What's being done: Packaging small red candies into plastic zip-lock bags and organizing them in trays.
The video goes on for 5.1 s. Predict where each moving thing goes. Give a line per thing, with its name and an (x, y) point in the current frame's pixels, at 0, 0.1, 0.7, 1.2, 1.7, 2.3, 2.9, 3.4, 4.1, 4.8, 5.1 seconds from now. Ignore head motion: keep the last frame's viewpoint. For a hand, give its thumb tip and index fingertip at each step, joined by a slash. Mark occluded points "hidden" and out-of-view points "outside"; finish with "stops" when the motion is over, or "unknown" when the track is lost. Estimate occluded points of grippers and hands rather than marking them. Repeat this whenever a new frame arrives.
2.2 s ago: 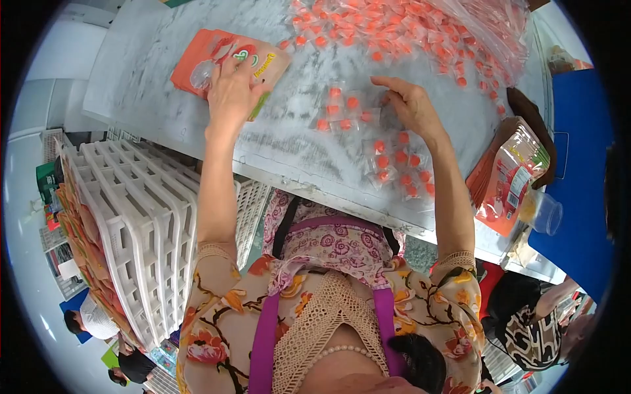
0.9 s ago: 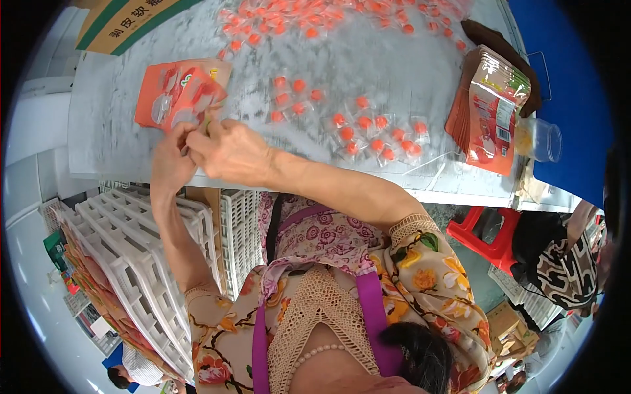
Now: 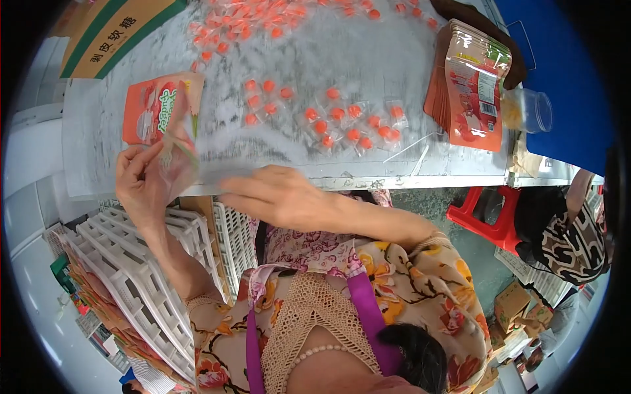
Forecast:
orange zip-lock candy pouch: (175, 150) (164, 165) (169, 157) (165, 145) (142, 108) (286, 70) (248, 70) (209, 92) (214, 104) (200, 110) (210, 97)
handful of wrapped red candies: (264, 100) (264, 100) (264, 100) (264, 100) (264, 100) (281, 103) (297, 106) (290, 107) (274, 66) (245, 100) (263, 87)
handful of wrapped red candies: (353, 122) (353, 122) (355, 121) (356, 123) (340, 118) (324, 128) (313, 114) (349, 108) stops
left hand: (149, 161)/(154, 142) (146, 164)/(148, 149) (158, 156)/(156, 149) (155, 154)/(153, 147) (151, 128)/(138, 119) (237, 74)/(257, 61) (238, 70)/(203, 33) (223, 109)/(231, 82) (247, 109)/(242, 107) (235, 97)/(235, 85) (249, 88)/(247, 89)
right hand: (254, 206)/(236, 192) (311, 193)/(304, 178) (368, 142)/(379, 119) (382, 150)/(424, 111) (341, 153)/(366, 97) (321, 153)/(334, 86) (309, 144)/(321, 79) (284, 133)/(280, 112) (263, 72)/(269, 66) (244, 108)/(244, 100) (263, 86)/(254, 90)

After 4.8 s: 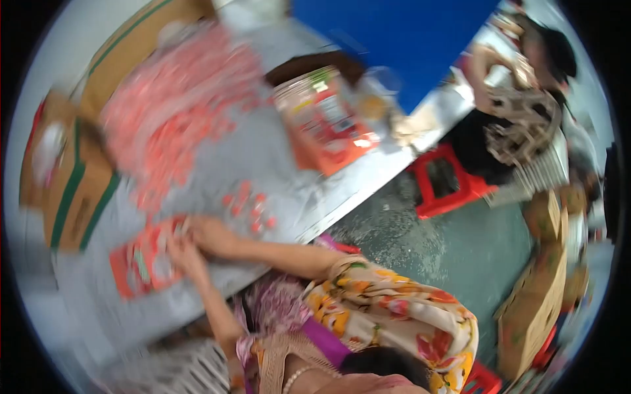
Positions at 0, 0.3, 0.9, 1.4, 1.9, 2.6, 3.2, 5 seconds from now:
orange zip-lock candy pouch: (166, 251) (167, 240) (167, 235) (177, 231) (174, 241) (194, 226) (176, 244) (168, 252)
handful of wrapped red candies: (192, 232) (198, 218) (191, 229) hidden hidden hidden hidden hidden
handful of wrapped red candies: (249, 207) (249, 207) (249, 207) (247, 208) (246, 208) (196, 188) (190, 205) hidden
left hand: (185, 233)/(181, 224) (187, 223)/(187, 224) (179, 227)/(178, 229) (162, 230)/(164, 231) (162, 237)/(161, 237) (185, 215)/(185, 214) (187, 208)/(188, 210) (143, 234)/(141, 234)
right hand: (191, 238)/(189, 232) (195, 218)/(192, 223) (188, 232)/(177, 231) (216, 246)/(188, 227) (245, 219)/(231, 205) (184, 158)/(190, 153) (192, 202)/(181, 189) (164, 235)/(151, 232)

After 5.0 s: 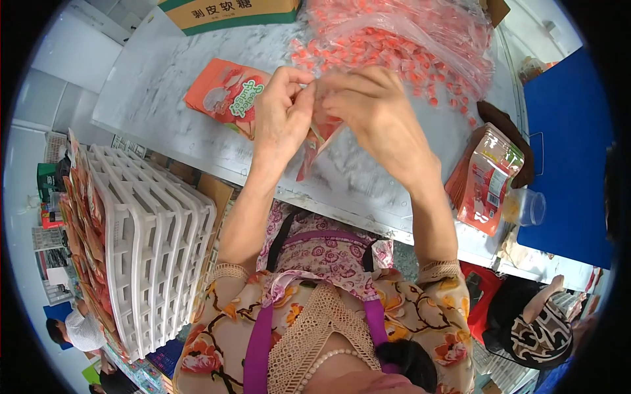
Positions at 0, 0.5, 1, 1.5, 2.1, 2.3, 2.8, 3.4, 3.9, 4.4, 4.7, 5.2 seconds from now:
orange zip-lock candy pouch: (320, 128) (317, 106) (357, 130) (354, 133) (337, 156) (336, 160) (329, 170) (322, 174) (323, 169) (323, 167) (321, 172) (317, 165)
left hand: (311, 86)/(307, 82) (282, 101)/(281, 82) (312, 113)/(312, 111) (332, 124)/(334, 109) (334, 139)/(336, 131) (331, 146)/(334, 140) (329, 157)/(326, 151) (324, 162)/(317, 156) (320, 156)/(320, 148) (322, 157)/(320, 148) (318, 160)/(317, 151) (304, 159)/(303, 151)
right hand: (345, 116)/(339, 100) (352, 137)/(358, 116) (398, 131)/(401, 133) (406, 125)/(406, 124) (355, 142)/(366, 128) (352, 148)/(365, 133) (340, 161)/(362, 146) (334, 166)/(354, 151) (336, 165)/(354, 150) (334, 161)/(349, 147) (332, 162)/(348, 151) (340, 164)/(361, 149)

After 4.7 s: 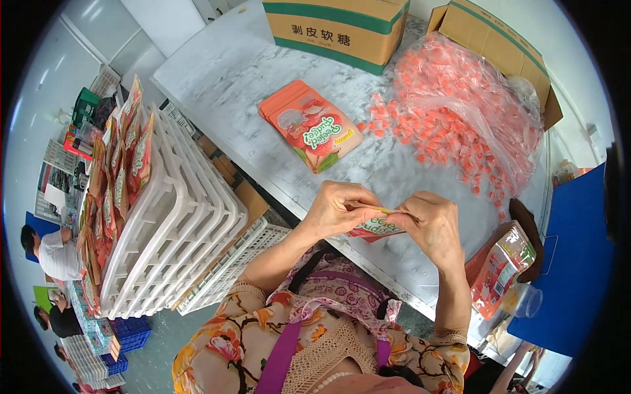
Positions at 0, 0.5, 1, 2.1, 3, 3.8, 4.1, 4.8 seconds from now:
orange zip-lock candy pouch: (376, 225) (376, 218) (176, 248) hidden hidden hidden hidden hidden
handful of wrapped red candies: hidden hidden hidden hidden (420, 240) (417, 254) (419, 252) (428, 241)
left hand: (376, 214)/(377, 206) (367, 209)/(366, 202) (157, 241)/(160, 232) (82, 155)/(84, 139) (417, 213)/(434, 206) (382, 209)/(392, 199) (404, 245)/(406, 236) (392, 172)/(399, 166)
right hand: (389, 220)/(405, 215) (396, 224)/(415, 216) (344, 219)/(337, 180) (476, 164)/(481, 163) (425, 230)/(438, 212) (451, 261)/(449, 253) (442, 249)/(443, 241) (456, 199)/(455, 184)

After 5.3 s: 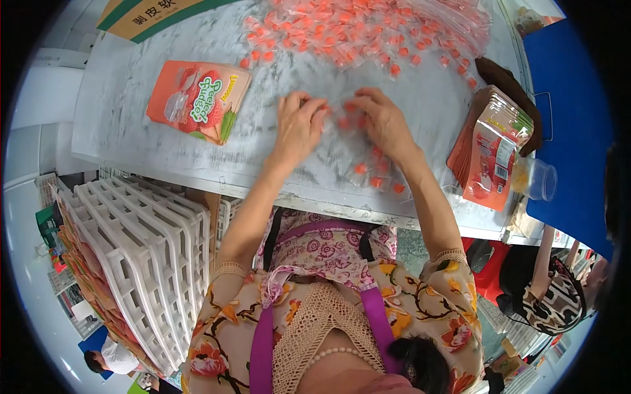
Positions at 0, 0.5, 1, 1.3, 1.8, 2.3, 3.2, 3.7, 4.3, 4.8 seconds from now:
orange zip-lock candy pouch: (200, 99) (200, 99) (200, 99) (200, 99) (200, 99) (200, 99) (196, 98) (204, 101) (212, 102) (217, 103)
handful of wrapped red candies: (377, 171) (377, 171) (377, 171) (377, 171) (377, 171) (377, 171) (377, 171) (377, 171) (377, 171) (333, 165)
handful of wrapped red candies: hidden hidden (404, 96) (406, 97) (406, 97) (401, 100) (377, 142) (386, 169) stops
left hand: (321, 113)/(325, 100) (365, 99)/(370, 75) (363, 76)/(374, 62) (362, 63)/(376, 50) (387, 46)/(389, 37) (384, 97)/(390, 87) (230, 126)/(219, 102) (220, 131)/(212, 140) (190, 122)/(195, 110) (216, 119)/(219, 107)
right hand: (367, 117)/(353, 101) (421, 65)/(414, 50) (427, 85)/(419, 69) (433, 88)/(425, 73) (429, 91)/(422, 78) (415, 102)/(406, 83) (388, 162)/(386, 146) (246, 128)/(231, 121) (261, 182)/(247, 152) (309, 169)/(312, 139)

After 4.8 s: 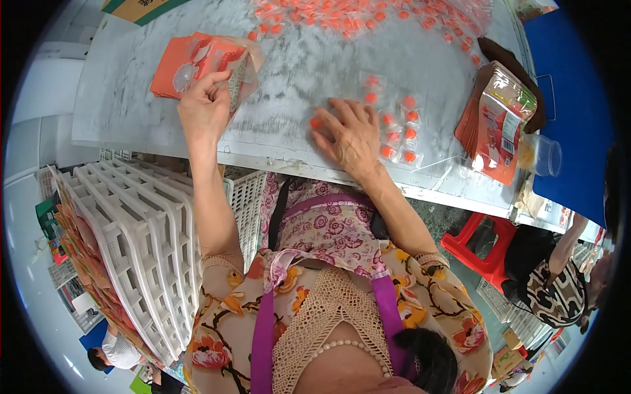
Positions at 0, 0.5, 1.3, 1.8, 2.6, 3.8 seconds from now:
orange zip-lock candy pouch: (225, 71) (226, 74) (277, 88) (274, 88) (293, 84) (293, 78)
handful of wrapped red candies: (343, 128) (338, 130) (340, 71) (330, 82) hidden hidden
handful of wrapped red candies: (400, 130) (400, 130) (400, 130) (400, 130) (400, 130) (389, 124)
left hand: (223, 87)/(226, 75) (233, 91)/(234, 79) (309, 85)/(313, 68) (310, 70)/(306, 60) (336, 74)/(339, 61) (282, 56)/(282, 45)
right hand: (317, 138)/(320, 107) (310, 143)/(308, 113) (367, 43)/(359, 45) (328, 74)/(334, 72) (346, 58)/(365, 37) (361, 119)/(367, 75)

